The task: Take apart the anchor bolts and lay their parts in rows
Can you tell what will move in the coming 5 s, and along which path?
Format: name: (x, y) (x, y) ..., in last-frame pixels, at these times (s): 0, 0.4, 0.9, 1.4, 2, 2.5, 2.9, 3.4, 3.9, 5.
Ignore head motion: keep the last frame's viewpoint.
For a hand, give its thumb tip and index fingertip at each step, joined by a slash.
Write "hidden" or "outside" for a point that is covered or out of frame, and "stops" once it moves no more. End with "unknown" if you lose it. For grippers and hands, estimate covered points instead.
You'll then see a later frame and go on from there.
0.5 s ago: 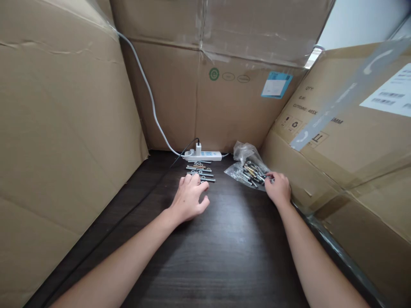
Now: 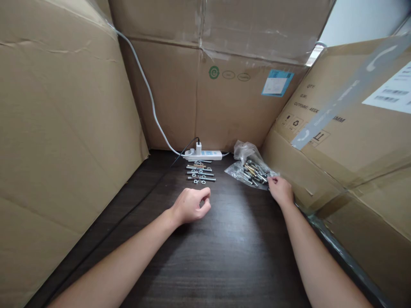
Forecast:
silver anchor bolt: hidden hidden (238, 179) (215, 193) (215, 194) (215, 196) (218, 197) (218, 198) stops
left hand: (206, 201)/(205, 204) (207, 201)/(206, 203) (203, 191)/(204, 192) (205, 194)/(212, 189) (206, 196)/(211, 192) (206, 198)/(210, 195) (212, 201)/(216, 198) (212, 199)/(215, 197) (213, 198)/(213, 200) (211, 202)/(215, 201)
right hand: (269, 178)/(269, 181) (271, 178)/(271, 181) (236, 183)/(235, 183) (221, 196)/(219, 196) (220, 197)/(215, 194) (220, 198)/(216, 198) (217, 201)/(213, 199) (217, 201)/(214, 200) (215, 204)/(215, 203) (218, 204)/(217, 199)

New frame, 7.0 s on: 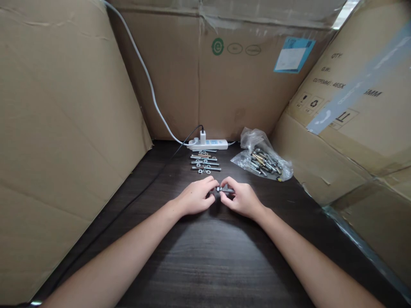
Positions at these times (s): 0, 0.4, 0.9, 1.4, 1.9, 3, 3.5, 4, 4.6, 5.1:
left hand: (212, 196)/(217, 195) (211, 189)/(220, 185) (212, 193)/(220, 191) (211, 187)/(218, 185) (213, 193)/(220, 191) (215, 195)/(218, 194) (214, 192)/(220, 189) (214, 194)/(220, 192) (214, 192)/(221, 188) (213, 193)/(221, 187)

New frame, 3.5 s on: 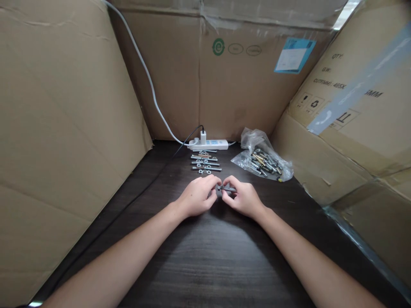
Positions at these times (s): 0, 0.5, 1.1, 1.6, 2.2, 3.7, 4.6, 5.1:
right hand: (224, 193)/(223, 188) (223, 193)/(223, 188) (224, 193)/(224, 188) (224, 193)/(224, 187) (223, 193)/(224, 188) (228, 185)/(224, 186) (223, 190)/(221, 188) (224, 192)/(223, 191)

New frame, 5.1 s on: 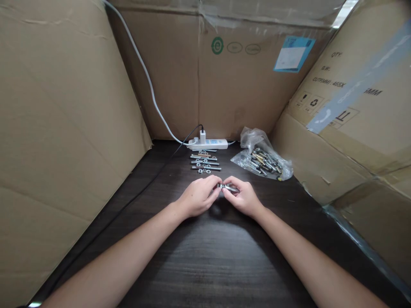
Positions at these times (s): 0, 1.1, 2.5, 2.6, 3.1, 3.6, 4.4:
silver anchor bolt: (229, 187) (228, 188) (224, 194) (224, 194) (227, 193) (228, 192) (225, 189)
left hand: (220, 190)/(222, 188) (218, 193)/(222, 189) (214, 197)/(211, 196) (214, 198)/(211, 196) (214, 197)/(213, 194) (219, 197)/(219, 194) (219, 193)/(219, 191)

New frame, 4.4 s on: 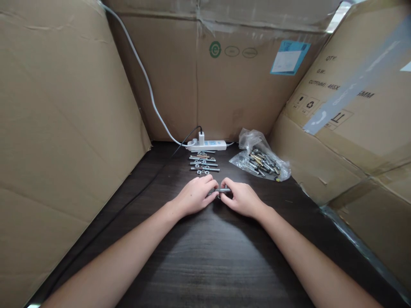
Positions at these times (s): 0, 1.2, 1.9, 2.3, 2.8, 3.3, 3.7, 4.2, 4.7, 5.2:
silver anchor bolt: (223, 190) (219, 184) (212, 176) stops
metal anchor sleeve: (215, 191) (201, 181) (200, 176) (200, 175) (201, 175) (197, 174) stops
silver hex nut: hidden (210, 196) (210, 196) (210, 196) (210, 196) hidden hidden hidden hidden (200, 178)
small spring washer: (215, 197) (215, 197) (215, 197) (215, 197) (215, 197) hidden hidden hidden hidden (204, 178)
flat silver washer: hidden (220, 197) (220, 197) (220, 197) (220, 197) (220, 195) (220, 194) (221, 192) (215, 185) (210, 178)
left hand: (218, 194)/(217, 192) (198, 183)/(199, 181) (195, 176)/(196, 175) (194, 175)/(195, 174) (196, 174)/(198, 173) (219, 208)/(221, 205) (220, 206)/(220, 204) (220, 207)/(220, 203) (210, 192)/(213, 182) (215, 199)/(218, 187)
right hand: (222, 195)/(223, 192) (230, 185)/(226, 183) (221, 178)/(216, 176) (221, 179)/(216, 177) stops

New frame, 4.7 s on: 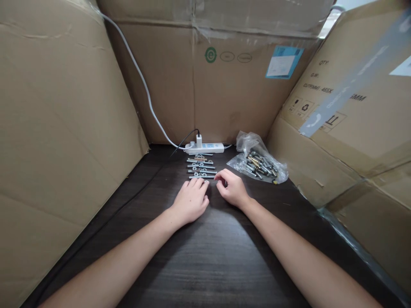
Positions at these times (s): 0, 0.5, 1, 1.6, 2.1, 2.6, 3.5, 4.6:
flat silver washer: (212, 188) (207, 181) stops
silver anchor bolt with nut: hidden hidden hidden hidden (271, 171) (265, 161) (214, 187) (215, 192)
left hand: (207, 195)/(210, 185) (212, 202)/(215, 190) (211, 201)/(213, 188) (210, 198)/(212, 197) (210, 198)/(212, 200) (211, 194)/(215, 192) (209, 192)/(211, 188) (211, 189)/(208, 199)
right hand: (221, 182)/(216, 182) (221, 183)/(215, 182) (221, 183)/(215, 182) (269, 169)/(266, 168) (268, 173)/(269, 174) (263, 162)/(262, 164) (220, 187)/(218, 188) (215, 196)/(215, 199)

